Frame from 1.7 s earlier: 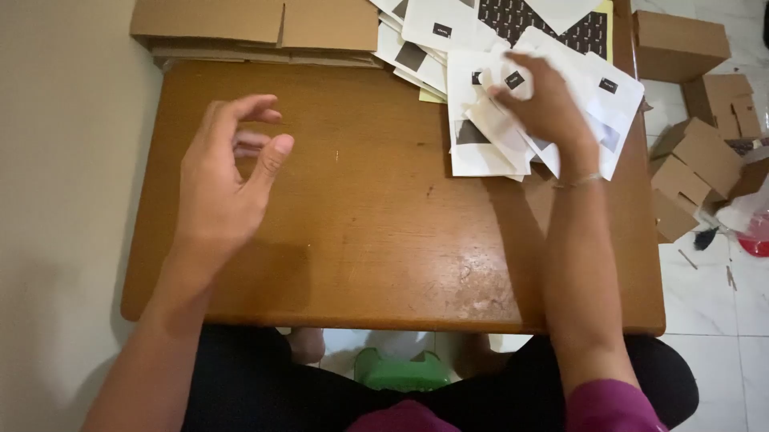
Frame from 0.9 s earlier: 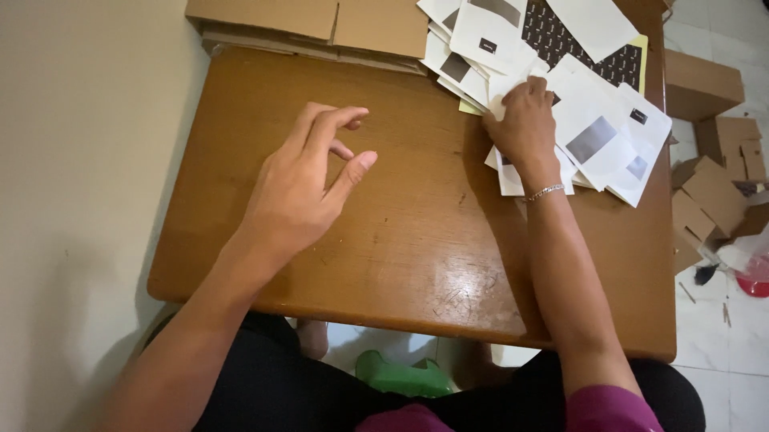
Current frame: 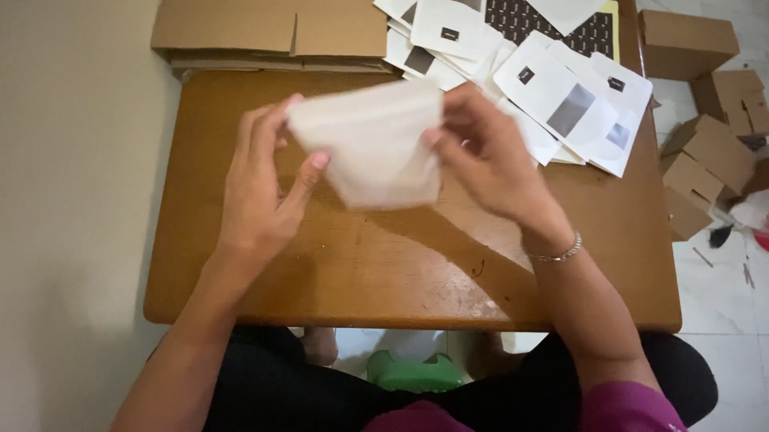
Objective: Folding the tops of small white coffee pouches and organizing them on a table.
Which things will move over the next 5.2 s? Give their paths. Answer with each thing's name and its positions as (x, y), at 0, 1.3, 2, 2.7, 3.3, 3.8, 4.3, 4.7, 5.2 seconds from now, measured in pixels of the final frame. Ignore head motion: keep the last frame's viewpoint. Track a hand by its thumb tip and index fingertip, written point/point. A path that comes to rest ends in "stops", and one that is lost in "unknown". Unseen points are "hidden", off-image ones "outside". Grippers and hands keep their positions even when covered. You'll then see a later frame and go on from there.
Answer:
white coffee pouch with window and black label: (375, 142) (414, 225) (403, 229) (396, 242) (367, 215) (384, 241) (370, 201) (384, 236) (380, 193)
left hand: (320, 155)/(298, 99) (378, 190)/(375, 190) (374, 186)/(368, 190) (381, 190)/(380, 192) (345, 165)/(338, 175) (376, 185)/(370, 193) (339, 156)/(332, 162) (371, 187)/(366, 192) (330, 173)/(328, 175)
right hand: (429, 134)/(423, 119) (443, 191)/(446, 183) (403, 192)/(409, 184) (388, 195)/(410, 189) (412, 184)/(432, 171) (393, 192)/(398, 190) (419, 174)/(429, 170) (391, 192)/(396, 186) (425, 159)/(430, 152)

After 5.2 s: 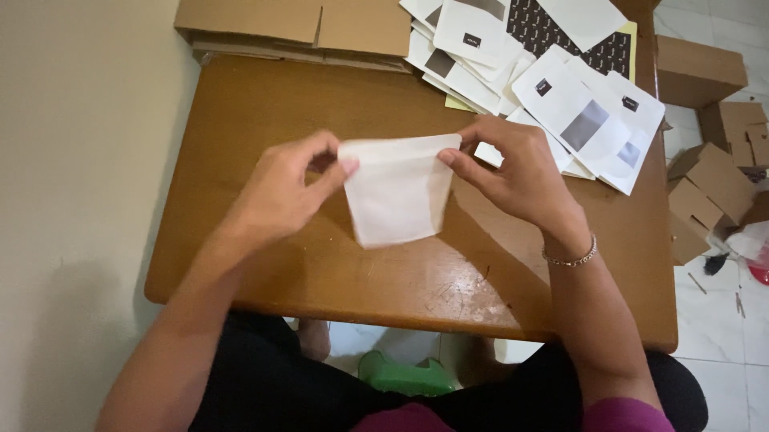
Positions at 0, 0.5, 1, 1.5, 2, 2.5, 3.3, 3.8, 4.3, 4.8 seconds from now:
white coffee pouch with window and black label: (398, 190) (375, 258) (426, 177) (403, 204) (424, 235) (396, 190) (373, 159) outside (572, 92) (570, 100)
white coffee pouch with window and black label: (472, 25) (472, 25) (472, 25) (472, 25) (472, 25) (472, 25) (472, 25) (472, 25) (472, 25) (454, 14)
left hand: (350, 165)/(347, 167) (376, 210)/(368, 209) (327, 151)/(326, 140) (366, 167)/(359, 173) (394, 187)/(390, 196) (351, 145)/(353, 162) (318, 127)/(321, 141) (293, 110)/(303, 87) (329, 129)/(330, 100) (374, 198)/(382, 155)
right hand: (445, 159)/(450, 153) (394, 206)/(402, 204) (479, 140)/(485, 142) (416, 177)/(415, 129) (410, 188)/(418, 182) (446, 169)/(454, 172) (403, 168)/(406, 153) (753, 11)/(732, 58) (517, 98)/(536, 83) (439, 84)/(450, 59)

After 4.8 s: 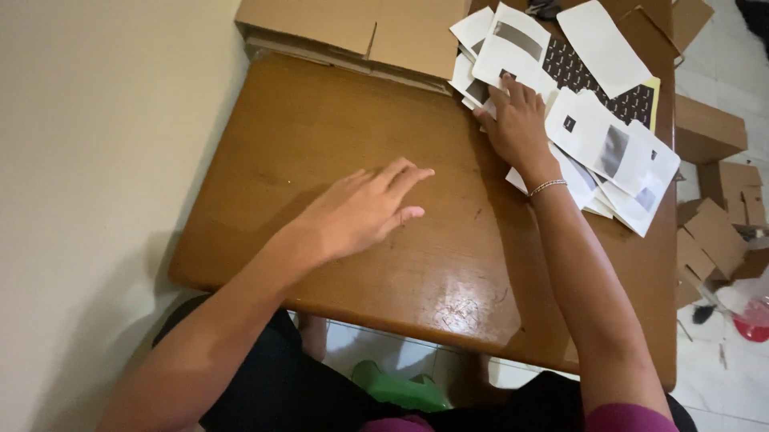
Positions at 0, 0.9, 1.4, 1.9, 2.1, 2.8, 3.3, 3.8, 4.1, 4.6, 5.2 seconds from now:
white coffee pouch with window and black label: (512, 50) (500, 267) (476, 231) (490, 266) (478, 282) (478, 277) (481, 259) (499, 289) (490, 266) (496, 296) (501, 270)
left hand: (421, 211)/(430, 171) (467, 243)/(453, 242) (441, 192)/(418, 196) (456, 222)/(446, 220) (461, 230)/(454, 230) (455, 231)/(450, 222) (430, 201)/(426, 191) (466, 241)/(465, 235) (458, 224)/(463, 213) (470, 249)/(474, 240) (470, 232)/(479, 225)
right hand: (479, 110)/(492, 90) (490, 257)/(489, 243) (505, 223)/(510, 219) (486, 227)/(483, 205) (471, 238)/(476, 227) (483, 237)/(481, 227) (505, 223)/(503, 211) (469, 244)/(472, 236) (499, 225)/(517, 214) (485, 256)/(491, 249) (508, 225)/(519, 217)

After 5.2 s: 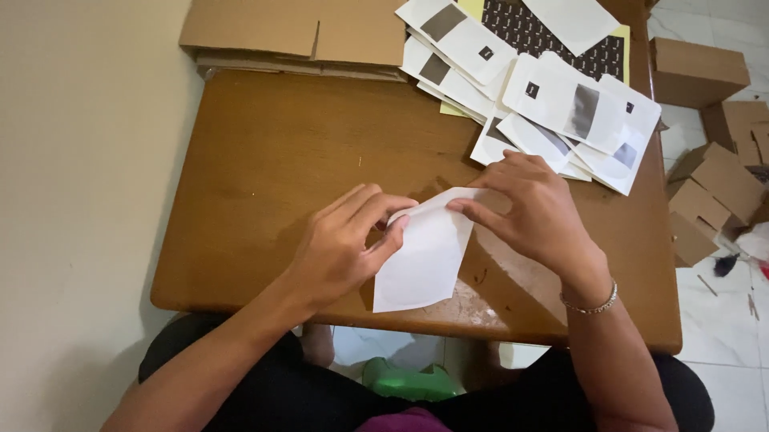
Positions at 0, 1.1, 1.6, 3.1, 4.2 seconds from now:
white coffee pouch with window and black label: (422, 252) (402, 245) (424, 256) (417, 255) (426, 262)
left hand: (407, 217)/(415, 208) (375, 195)/(383, 199) (408, 220)/(403, 222) (415, 241)/(411, 242) (415, 235)/(405, 231)
right hand: (459, 204)/(471, 194) (447, 206)/(478, 209) (446, 209)/(462, 203) (434, 242)/(443, 231) (442, 232)/(449, 230)

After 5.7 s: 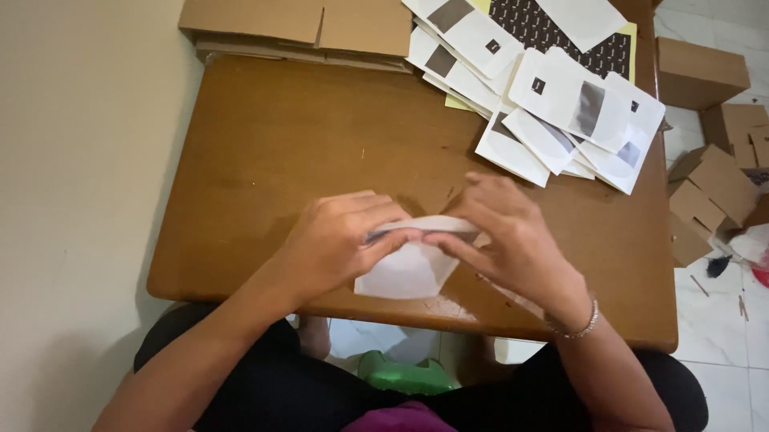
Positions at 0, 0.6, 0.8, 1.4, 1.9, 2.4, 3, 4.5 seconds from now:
white coffee pouch with window and black label: (408, 257) (414, 239) (412, 250) (411, 237) (408, 127) (585, 95) (581, 103) (581, 103)
white coffee pouch with window and black label: (464, 30) (464, 30) (464, 30) (464, 30) (464, 30) (464, 30) (464, 30) (416, 211)
left hand: (420, 239)/(405, 230) (369, 214)/(403, 175) (386, 216)/(410, 182) (387, 200)/(397, 190) (329, 135)/(312, 89) (336, 141)/(302, 75) (357, 219)/(358, 186) (392, 217)/(374, 189)
right hand: (427, 243)/(437, 224) (444, 205)/(471, 206) (443, 216)/(468, 215) (448, 198)/(483, 202) (457, 162)/(462, 159) (574, 141)/(575, 123) (447, 126)/(458, 102) (402, 284)/(393, 257)

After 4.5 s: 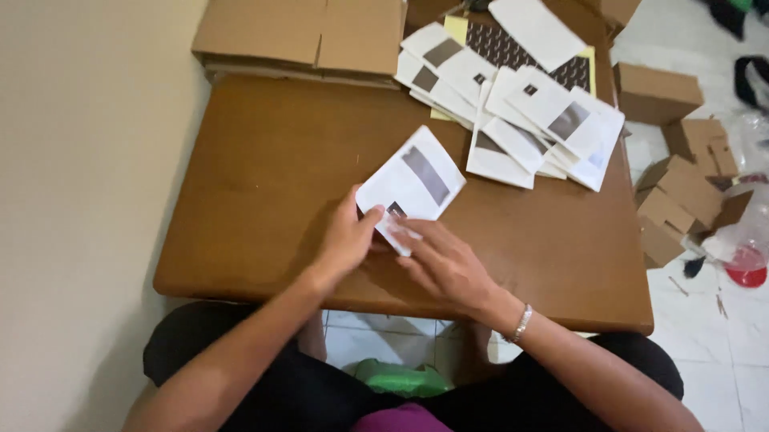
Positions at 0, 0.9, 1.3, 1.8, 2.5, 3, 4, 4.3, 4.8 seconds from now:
white coffee pouch with window and black label: (411, 187) (420, 209) (412, 201) (414, 207) (413, 218) (407, 166) (441, 199) (441, 194) (459, 225)
left hand: (388, 208)/(372, 186) (377, 222)/(375, 209) (367, 214)/(361, 200) (369, 204)/(371, 200) (376, 207)/(377, 214) (353, 181)/(339, 191) (374, 229)/(390, 234) (369, 225)/(385, 230) (383, 250)/(400, 247)
right hand: (400, 260)/(391, 238) (439, 247)/(451, 196) (453, 242)/(465, 196) (427, 280)/(434, 214) (446, 263)/(452, 198) (461, 242)/(472, 179) (417, 302)/(412, 228) (431, 283)/(436, 215) (454, 270)/(431, 207)

